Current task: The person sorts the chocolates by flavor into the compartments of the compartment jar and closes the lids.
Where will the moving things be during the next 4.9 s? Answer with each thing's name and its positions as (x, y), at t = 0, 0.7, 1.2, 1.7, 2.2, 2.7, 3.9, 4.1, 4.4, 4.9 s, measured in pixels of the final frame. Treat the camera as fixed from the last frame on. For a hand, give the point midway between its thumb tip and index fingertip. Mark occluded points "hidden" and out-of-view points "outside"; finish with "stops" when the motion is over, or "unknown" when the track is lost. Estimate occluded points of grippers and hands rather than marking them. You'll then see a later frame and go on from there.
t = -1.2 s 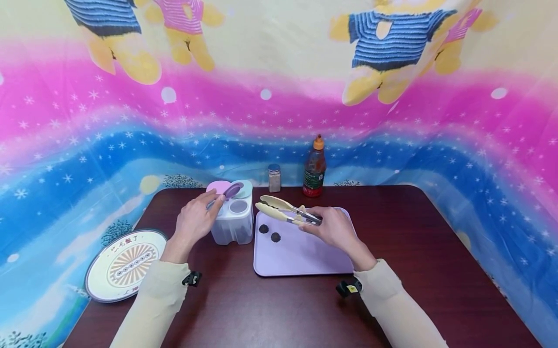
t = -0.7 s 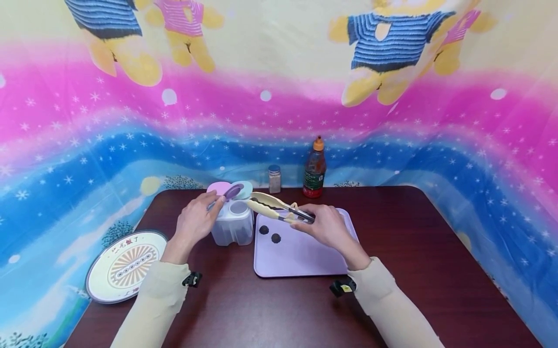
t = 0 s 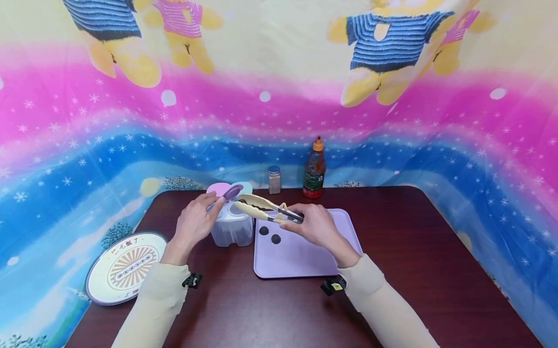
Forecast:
cream-tipped metal tongs: (270, 210) (277, 208) (286, 214) (288, 224) (289, 227) (291, 227) (293, 223) (293, 219) (289, 214) (282, 208)
dark round chocolate: (263, 231) (263, 231) (263, 231) (263, 231) (263, 231) (264, 228) (268, 217) (266, 213) (262, 207) (255, 199)
right hand: (286, 219) (293, 218) (301, 222) (301, 230) (300, 233) (302, 232) (305, 229) (305, 226) (303, 222) (298, 217)

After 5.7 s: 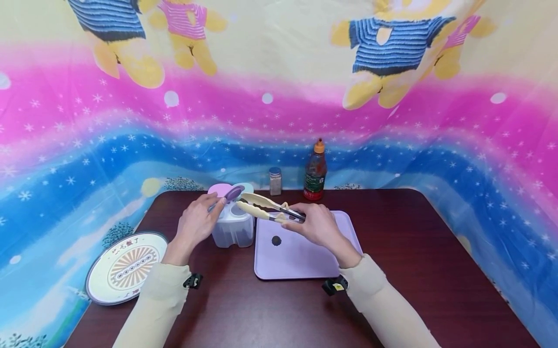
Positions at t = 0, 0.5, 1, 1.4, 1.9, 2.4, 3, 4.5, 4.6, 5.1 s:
cream-tipped metal tongs: (272, 209) (277, 209) (289, 215) (300, 226) (303, 237) (304, 243) (304, 242) (301, 227) (300, 224) (290, 212)
dark round chocolate: (276, 241) (276, 241) (276, 241) (276, 241) (276, 241) (276, 241) (277, 237) (274, 220) (273, 217) (262, 202)
right hand: (288, 218) (292, 218) (306, 224) (313, 233) (317, 244) (315, 249) (317, 246) (316, 233) (315, 231) (305, 221)

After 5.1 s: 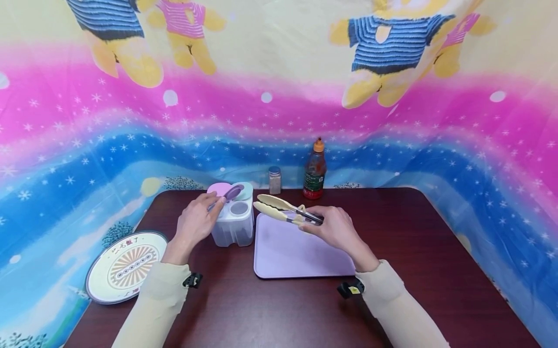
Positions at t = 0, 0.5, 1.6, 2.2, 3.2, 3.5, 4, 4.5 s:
cream-tipped metal tongs: (289, 211) (277, 205) (276, 210) (301, 209) (341, 206) (352, 204) (364, 205) (373, 210)
dark round chocolate: (262, 201) (245, 196) hidden hidden hidden hidden hidden hidden
right hand: (305, 220) (291, 215) (291, 219) (315, 218) (350, 219) (361, 214) (373, 215) (380, 220)

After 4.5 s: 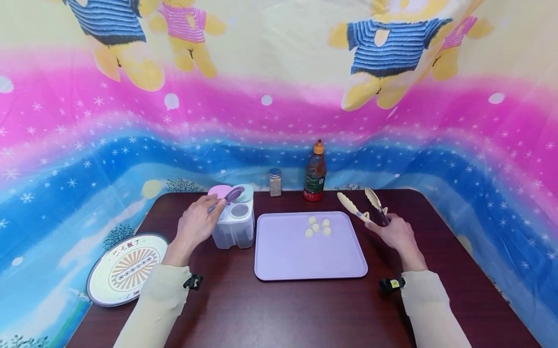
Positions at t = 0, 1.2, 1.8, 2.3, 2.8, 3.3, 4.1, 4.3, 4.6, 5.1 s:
cream-tipped metal tongs: (373, 212) (375, 229) stops
right hand: (380, 221) (385, 235) (386, 229) (381, 219) (367, 217) (345, 215) (311, 209) (303, 207) (294, 207) (281, 206)

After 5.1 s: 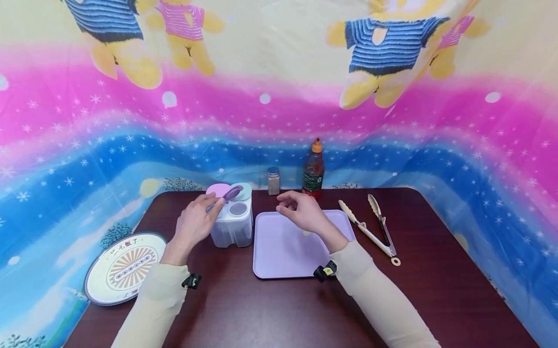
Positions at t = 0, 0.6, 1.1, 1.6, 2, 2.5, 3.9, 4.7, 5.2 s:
purple flip lid: (233, 193) (233, 193) (233, 193) (233, 193) (232, 193) (234, 199) (236, 208) stops
right hand: (279, 205) (264, 198) (254, 194) (247, 194) (243, 193) (246, 197) (245, 206) stops

